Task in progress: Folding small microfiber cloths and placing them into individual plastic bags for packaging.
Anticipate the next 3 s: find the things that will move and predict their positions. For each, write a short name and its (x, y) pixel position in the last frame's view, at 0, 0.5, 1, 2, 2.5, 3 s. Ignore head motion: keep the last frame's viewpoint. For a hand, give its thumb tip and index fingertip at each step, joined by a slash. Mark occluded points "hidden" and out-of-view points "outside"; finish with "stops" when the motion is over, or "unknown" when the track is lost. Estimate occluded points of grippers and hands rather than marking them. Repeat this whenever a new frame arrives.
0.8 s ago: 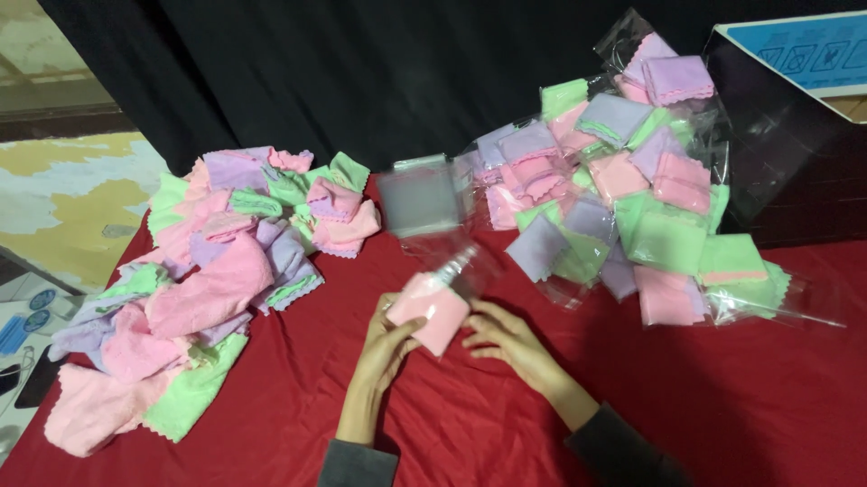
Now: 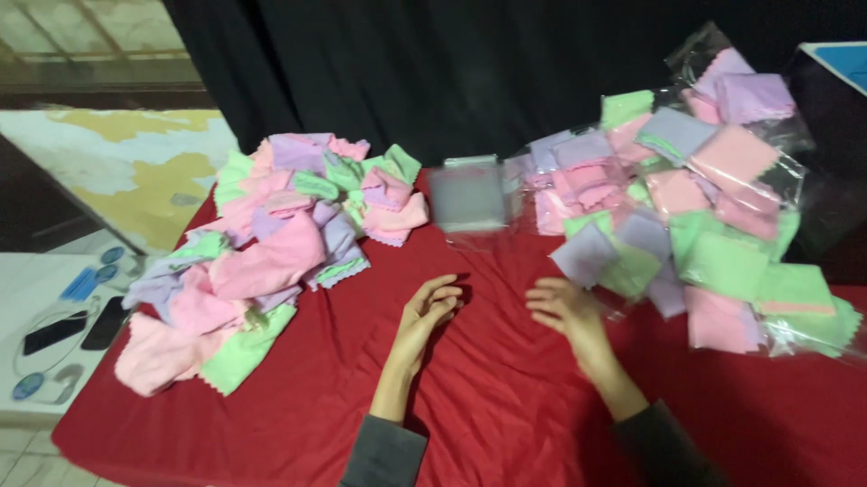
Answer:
purple and pink microfiber cloth: (298, 152) (298, 152) (298, 152) (299, 145) (356, 129) (457, 345)
left hand: (455, 300)/(455, 278) (314, 259)/(313, 239) (311, 179)/(306, 165) (308, 187)/(311, 171) (332, 144)/(354, 111) (496, 340)/(509, 321)
right hand: (550, 298)/(542, 280) (485, 353)/(473, 335) (484, 349)/(472, 331) (476, 364)/(466, 328) (476, 352)/(473, 309) (514, 333)/(515, 305)

